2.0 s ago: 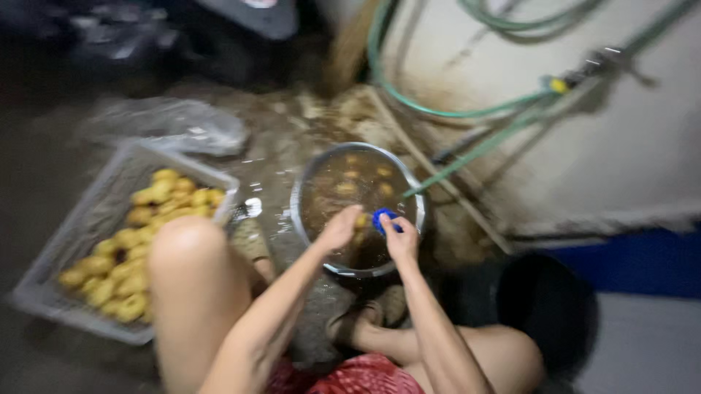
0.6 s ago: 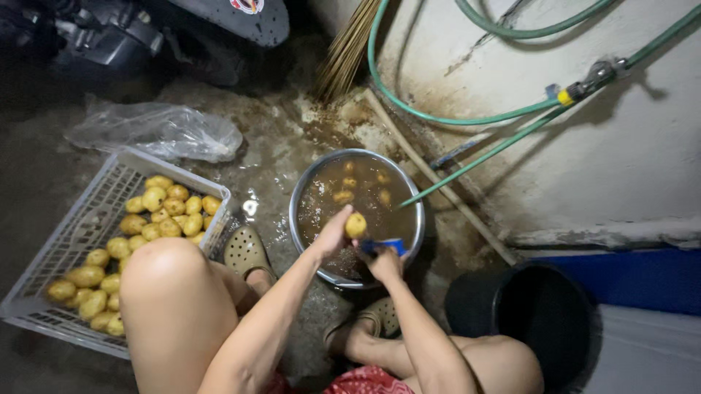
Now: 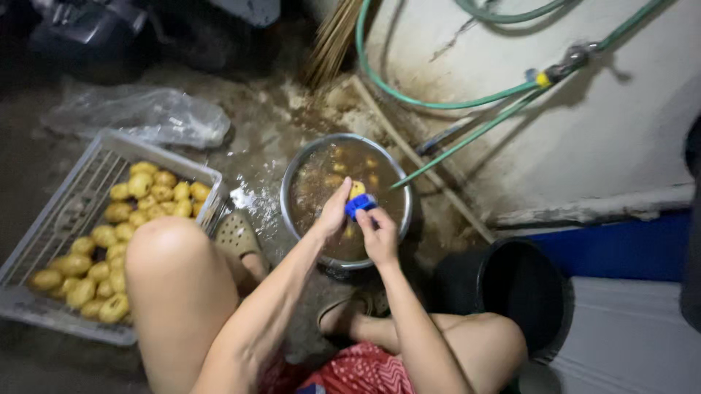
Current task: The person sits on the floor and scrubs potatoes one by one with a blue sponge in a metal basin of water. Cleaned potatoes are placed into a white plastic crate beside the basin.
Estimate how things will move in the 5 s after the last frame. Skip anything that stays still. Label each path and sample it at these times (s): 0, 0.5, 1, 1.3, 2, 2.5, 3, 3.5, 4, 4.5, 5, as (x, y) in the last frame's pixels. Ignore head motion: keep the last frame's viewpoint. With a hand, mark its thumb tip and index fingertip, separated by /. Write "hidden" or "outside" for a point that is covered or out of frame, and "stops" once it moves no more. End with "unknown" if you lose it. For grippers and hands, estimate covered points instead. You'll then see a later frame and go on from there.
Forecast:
blue scrub brush: (360, 205) (377, 225) (347, 204) (346, 208) (338, 204) (355, 201) (376, 236) (348, 203) (378, 232) (350, 203) (347, 201)
pale yellow potato: (356, 192) (338, 191) (327, 200) (340, 198) (322, 201) (333, 202) (316, 198) (325, 193) (320, 196) (324, 200) (327, 217)
left hand: (342, 175)/(360, 182) (321, 175)/(344, 180) (317, 182)/(330, 188) (328, 183)/(339, 191) (311, 185)/(325, 186) (329, 186)/(337, 189) (305, 178)/(322, 191) (319, 181)/(333, 182) (308, 180)/(329, 187) (319, 190)/(333, 191) (324, 191)/(331, 194)
right hand: (369, 211)/(368, 221) (357, 225)/(366, 228) (353, 209)/(354, 218) (357, 213)/(361, 223) (346, 208)/(349, 219) (352, 212)/(355, 213) (345, 247)/(352, 242) (343, 208)/(346, 220) (347, 249)/(357, 242) (342, 205)/(349, 211) (339, 206)/(351, 209)

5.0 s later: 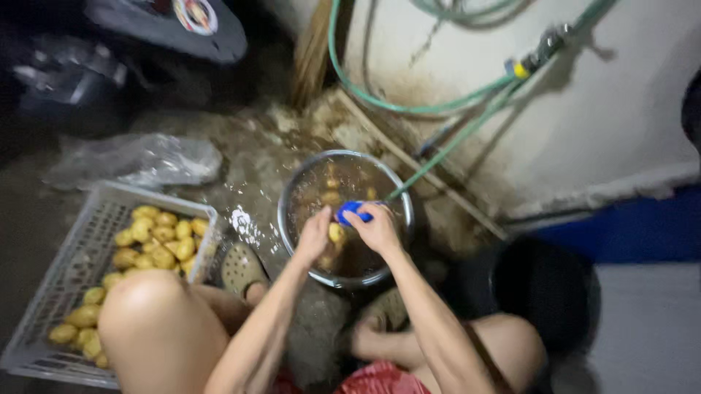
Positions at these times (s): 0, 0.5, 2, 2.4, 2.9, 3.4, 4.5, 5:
blue scrub brush: (352, 212) (381, 242) (336, 216) (361, 226) (344, 226) (362, 206) (353, 213) (363, 210)
pale yellow potato: (335, 231) (317, 216) (323, 207) (328, 204) (319, 210) (333, 218) (330, 208) (326, 204)
left hand: (329, 206)/(335, 208) (298, 201)/(322, 208) (322, 199)/(322, 193) (317, 197)/(325, 193) (308, 198)/(316, 193) (326, 205)/(335, 201) (314, 198)/(334, 197) (318, 183)/(328, 182)
right hand: (344, 218)/(356, 219) (355, 251)/(364, 244) (347, 218)/(350, 222) (354, 228)/(359, 227) (349, 223)/(349, 233) (346, 213)/(353, 217) (350, 218)/(355, 224) (355, 223)/(364, 224)

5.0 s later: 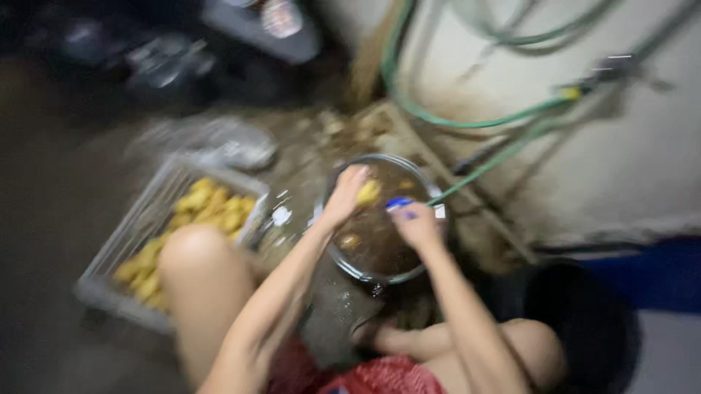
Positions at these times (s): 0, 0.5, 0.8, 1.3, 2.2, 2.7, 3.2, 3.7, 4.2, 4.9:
blue scrub brush: (400, 206) (412, 232) (417, 236) (393, 254) (368, 238) (383, 230) (413, 249) (373, 226) (386, 224) (410, 262)
pale yellow potato: (368, 193) (193, 188) hidden hidden hidden hidden hidden hidden hidden hidden
oblong golden potato: hidden hidden hidden hidden hidden hidden (373, 227) (361, 219) stops
left hand: (364, 172)/(372, 174) (219, 184)/(216, 182) (177, 238)/(166, 234) (352, 203)/(348, 199) (350, 222)/(362, 221) (370, 219)/(382, 219) (362, 216)/(374, 212) (354, 213)/(357, 208) (355, 210)/(366, 206) (349, 205)/(363, 207)
right hand: (391, 216)/(398, 219) (415, 216)/(418, 230) (418, 228)/(421, 230) (387, 254)/(397, 253) (378, 237)/(380, 245) (395, 231)/(399, 237) (388, 250)/(400, 251) (381, 235)/(381, 245) (384, 231)/(388, 245) (380, 266)/(389, 260)

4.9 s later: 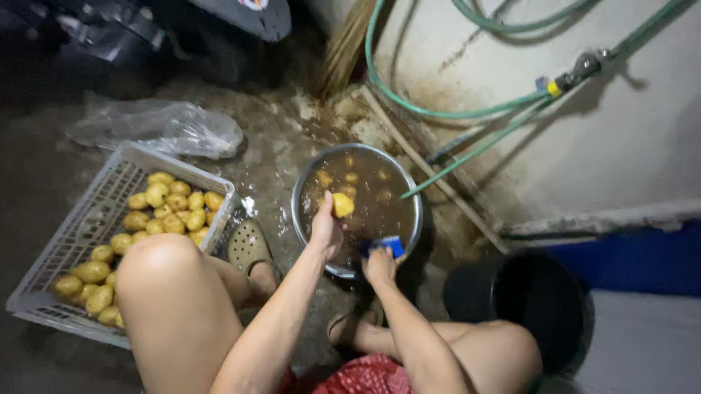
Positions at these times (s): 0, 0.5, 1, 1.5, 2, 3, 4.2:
blue scrub brush: (387, 247) (363, 218) (388, 245) (363, 215) stops
right hand: (357, 252)/(366, 246) (360, 219)/(362, 228) (360, 248)/(371, 242) (357, 221)/(365, 224) (359, 221)/(367, 221) (363, 214)/(366, 220) (357, 217)/(361, 221)

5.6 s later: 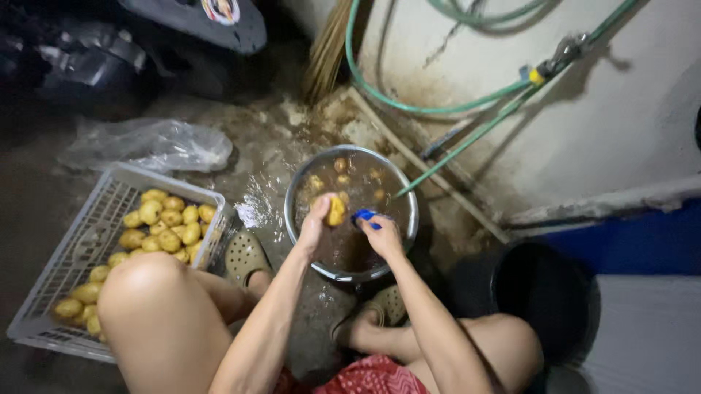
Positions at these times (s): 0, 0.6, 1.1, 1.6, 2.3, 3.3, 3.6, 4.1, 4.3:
blue scrub brush: (365, 218) (338, 216) (384, 232) (341, 215) (383, 246) (346, 217) (388, 242) (359, 207) (349, 214)
left hand: (326, 200)/(336, 196) (317, 200)/(326, 196) (319, 197)/(329, 198) (311, 198)/(323, 200) (317, 192)/(332, 201) (321, 196)/(333, 193) (310, 195)/(329, 198) (322, 198)/(333, 204) (333, 198)/(334, 197)
right hand: (358, 222)/(364, 223) (350, 215)/(349, 223) (361, 235)/(370, 235) (351, 217)/(350, 226) (351, 255)/(363, 246) (348, 223)/(353, 227) (364, 263)/(369, 253) (347, 215)/(356, 216) (351, 212)/(359, 216)

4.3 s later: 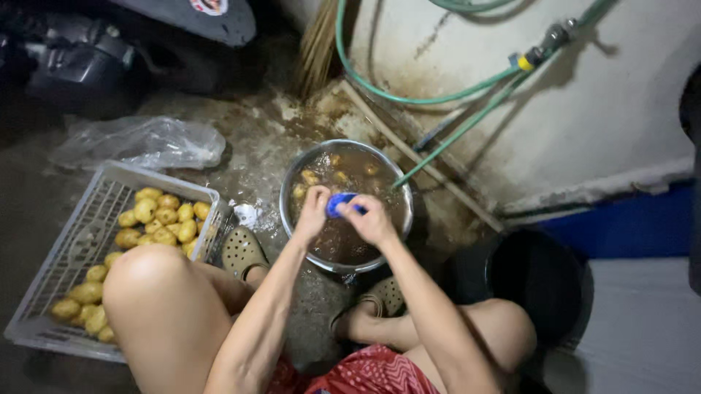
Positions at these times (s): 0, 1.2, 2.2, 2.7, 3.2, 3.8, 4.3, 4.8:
blue scrub brush: (344, 205) (350, 197) (364, 229) (383, 233) (349, 218) (361, 209) (382, 237) (354, 205)
left hand: (327, 190)/(329, 190) (320, 188)/(329, 182) (324, 255)/(329, 241) (342, 237)/(332, 228) (326, 196)/(338, 196) (321, 196)/(339, 200) (300, 194)/(325, 195) (314, 194)/(324, 194)
right hand: (346, 203)/(354, 206) (354, 205)/(354, 218) (360, 228)/(367, 236) (360, 256)/(364, 247) (348, 218)/(355, 226) (353, 214)/(362, 223) (354, 253)/(362, 248) (349, 208)/(353, 214)

